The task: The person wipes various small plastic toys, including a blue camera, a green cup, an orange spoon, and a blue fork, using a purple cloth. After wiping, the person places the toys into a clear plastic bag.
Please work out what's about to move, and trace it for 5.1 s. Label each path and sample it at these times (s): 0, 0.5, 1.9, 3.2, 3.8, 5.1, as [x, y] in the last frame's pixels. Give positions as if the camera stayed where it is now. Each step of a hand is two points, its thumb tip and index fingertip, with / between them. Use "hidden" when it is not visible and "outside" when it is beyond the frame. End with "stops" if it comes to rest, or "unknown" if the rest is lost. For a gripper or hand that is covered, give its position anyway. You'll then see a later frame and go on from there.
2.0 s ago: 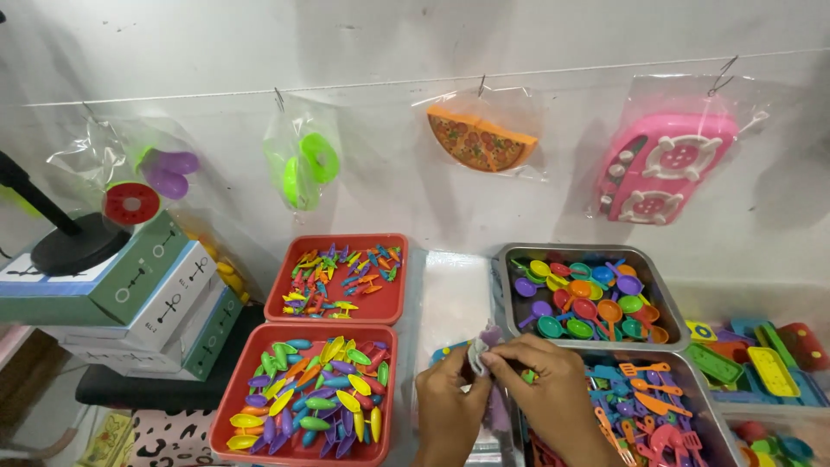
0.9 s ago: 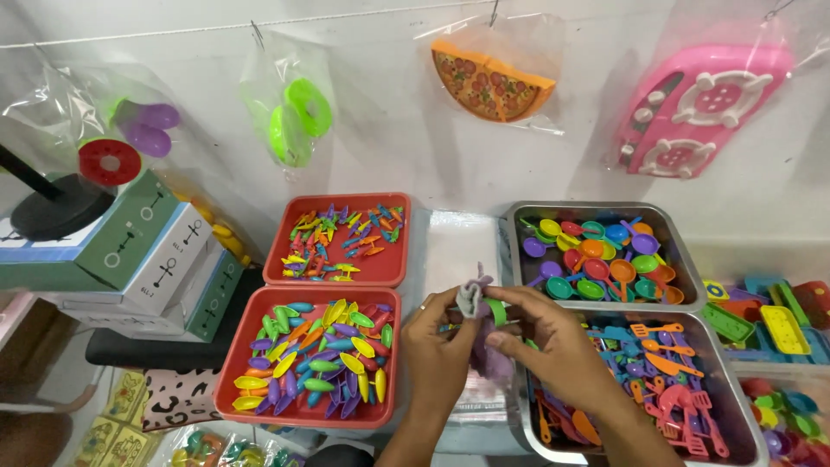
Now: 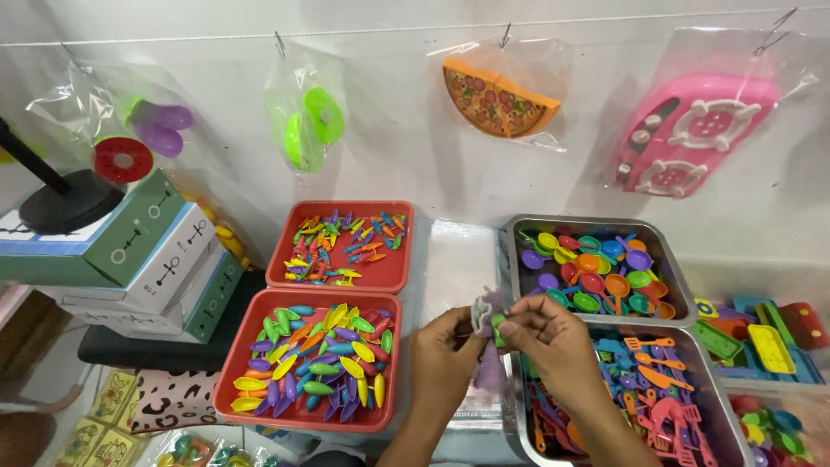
purple and grey cloth: [486, 337] [483, 327] [493, 331] [488, 348] [400, 310] [413, 314]
green toy pan: [498, 327] [494, 322] [504, 327] [506, 342] [485, 329] [487, 283]
left hand: [489, 332]/[485, 315] [486, 331]/[480, 318] [479, 328]/[492, 305] [476, 331]/[483, 317] [330, 297]/[381, 279] [412, 301]/[413, 299]
right hand: [506, 328]/[511, 316] [504, 333]/[496, 313] [510, 326]/[501, 309] [508, 320]/[497, 332] [491, 322]/[478, 308] [474, 290]/[464, 270]

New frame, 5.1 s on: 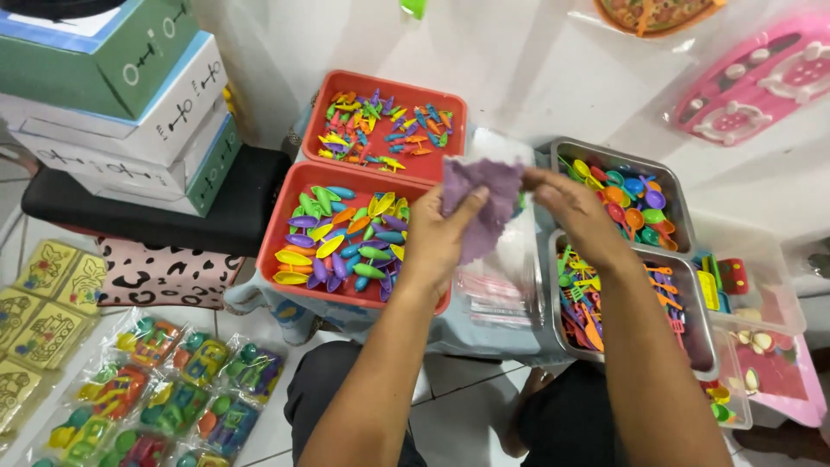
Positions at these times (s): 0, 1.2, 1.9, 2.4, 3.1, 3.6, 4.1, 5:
purple and grey cloth: [480, 204] [553, 230] [470, 175] [490, 170] [525, 172] [530, 173] [536, 170] [567, 202]
left hand: [484, 189]/[481, 188] [559, 228]/[552, 218] [469, 168]/[461, 160] [490, 165]/[486, 160] [528, 171]/[528, 169] [534, 173]/[533, 172] [539, 169]/[538, 172] [579, 217]/[571, 247]
right hand: [536, 192]/[517, 172] [581, 238]/[572, 238] [667, 247]/[667, 223] [633, 213]/[633, 198] [630, 201]/[621, 178] [654, 196]/[646, 174] [641, 216]/[647, 208] [579, 221]/[590, 222]

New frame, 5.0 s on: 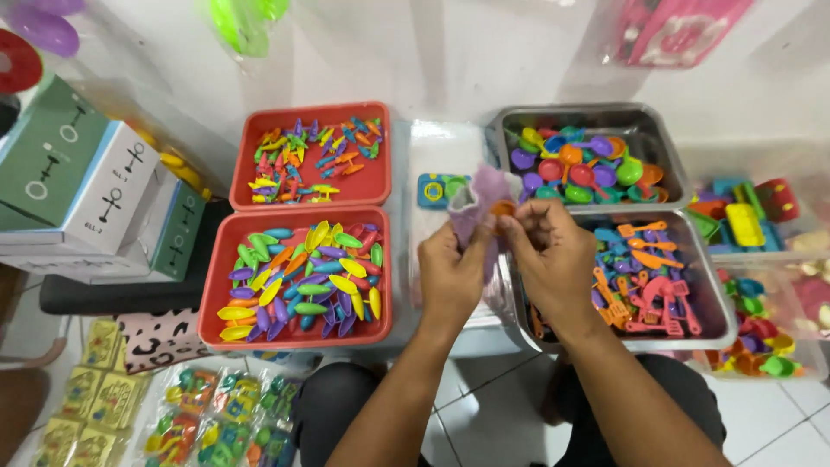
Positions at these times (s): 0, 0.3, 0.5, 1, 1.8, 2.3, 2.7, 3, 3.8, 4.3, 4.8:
purple and grey cloth: [481, 205] [484, 200] [497, 200] [495, 226] [496, 217] [482, 213] [516, 258] [475, 210] [490, 228] [395, 209] [447, 206]
orange toy pan: [503, 210] [520, 200] [560, 185] [551, 189] [532, 199] hidden hidden hidden [532, 205] [469, 253] [470, 246]
left hand: [491, 221]/[488, 255] [494, 214]/[498, 253] [446, 222]/[480, 218] [476, 240]/[487, 216] [465, 231]/[472, 248] [474, 222]/[480, 239] [499, 258]/[499, 253] [476, 216]/[485, 242] [481, 242]/[477, 250] [387, 201]/[401, 192] [464, 219]/[452, 208]
right hand: [504, 219]/[518, 218] [518, 231]/[512, 234] [523, 227]/[517, 223] [524, 241]/[516, 244] [488, 241]/[475, 241] [510, 244]/[501, 246] [540, 266]/[540, 265] [504, 243]/[493, 255] [540, 197]/[536, 183] [473, 251]/[481, 239] [627, 234]/[624, 222]

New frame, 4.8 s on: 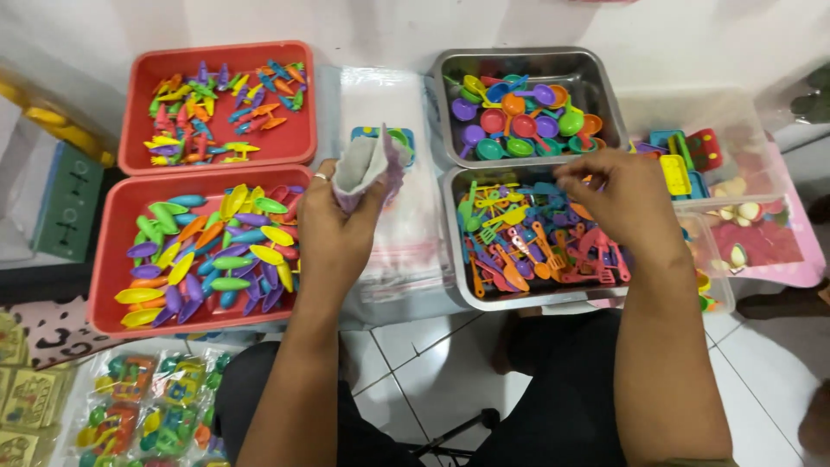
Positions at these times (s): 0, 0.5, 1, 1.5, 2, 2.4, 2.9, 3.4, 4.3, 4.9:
purple and grey cloth: [367, 170] [380, 184] [432, 206] [437, 234] [445, 213] [462, 228] [456, 241] [451, 223] [407, 207] [421, 194]
orange toy pan: [371, 222] [371, 213] [372, 203] stops
blue toy utensil set: hidden [534, 185] [508, 203] [465, 230] [478, 226] [481, 246] [479, 258] [474, 247] [483, 170] [457, 182]
left hand: [387, 185]/[374, 172] [387, 188]/[382, 196] [431, 196]/[433, 222] [463, 234]/[446, 223] [401, 217]/[438, 190] [460, 239]/[460, 237] [457, 229]/[452, 247] [451, 227]/[450, 235] [346, 186]/[397, 169] [428, 189]/[423, 191]
right hand: [567, 189]/[564, 175] [548, 195]/[542, 186] [536, 175]/[527, 163] [459, 203]/[457, 185] [475, 182]/[496, 164] [466, 209]/[481, 189] [473, 205]/[475, 200] [475, 214]/[457, 210] [521, 164]/[521, 154] [467, 196]/[475, 189]

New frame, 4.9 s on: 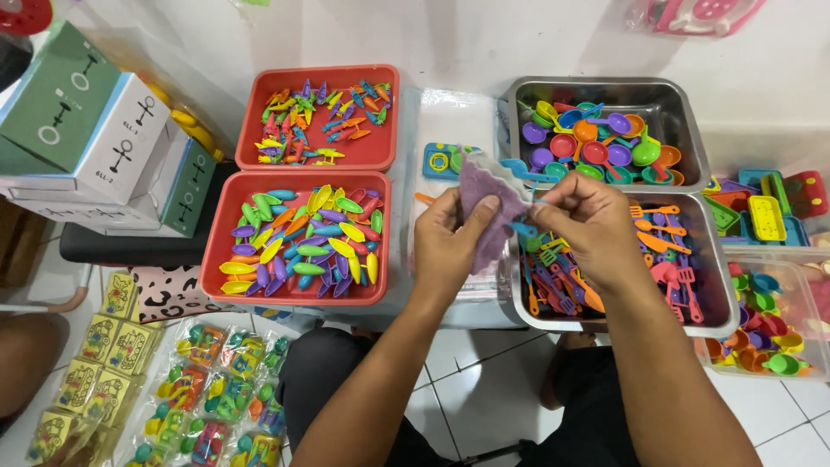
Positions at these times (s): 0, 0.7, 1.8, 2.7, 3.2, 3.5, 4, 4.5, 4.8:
purple and grey cloth: [492, 205] [484, 215] [487, 207] [489, 200] [461, 188] [478, 171] [483, 210] [495, 208] [495, 217]
blue toy utensil set: [527, 198] [510, 208] [520, 172] [527, 165] [529, 162] [525, 162] [521, 170] [522, 170] [525, 181]
left hand: [500, 200]/[494, 202] [475, 216]/[488, 210] [489, 198]/[492, 198] [442, 188]/[471, 179] [432, 187]/[457, 175] [405, 191]/[459, 155] [493, 217]/[489, 200] [485, 220]/[480, 201] [481, 234]/[484, 206]
right hand: [535, 212]/[543, 207] [521, 227]/[520, 220] [514, 217]/[518, 195] [516, 204]/[515, 194] [516, 198]/[521, 190] [512, 199]/[515, 192] [507, 212]/[510, 205] [515, 230]/[511, 223] [531, 231]/[527, 230]

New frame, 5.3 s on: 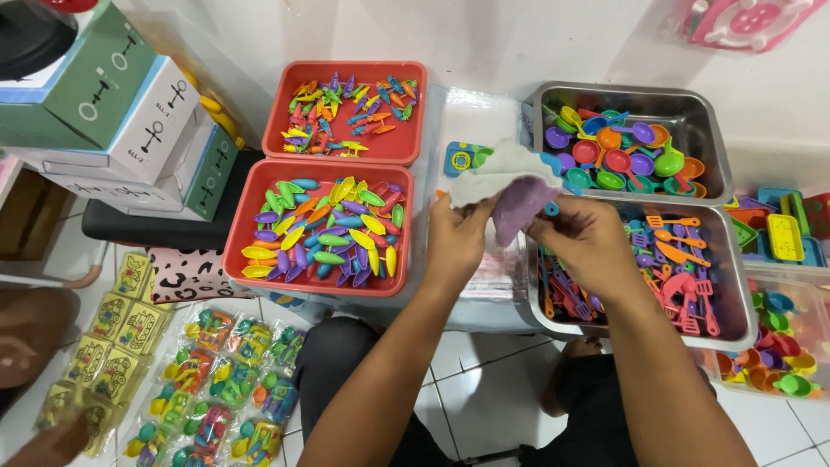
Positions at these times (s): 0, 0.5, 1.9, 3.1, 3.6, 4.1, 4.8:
purple and grey cloth: [511, 188] [513, 193] [544, 223] [432, 154] [496, 197] [497, 200] [503, 233]
blue toy utensil set: [552, 182] [558, 184] [562, 179] [486, 231] hidden hidden hidden
left hand: [497, 196]/[497, 176] [504, 202]/[508, 201] [532, 226]/[532, 217] [459, 181]/[441, 158] [473, 173]/[496, 196] [485, 181]/[489, 196] [502, 209]/[508, 189]
right hand: [532, 229]/[526, 221] [543, 211]/[561, 179] [577, 209]/[573, 175] [512, 217]/[508, 186] [547, 205]/[529, 180] [526, 216]/[525, 211] [510, 236]/[517, 223]

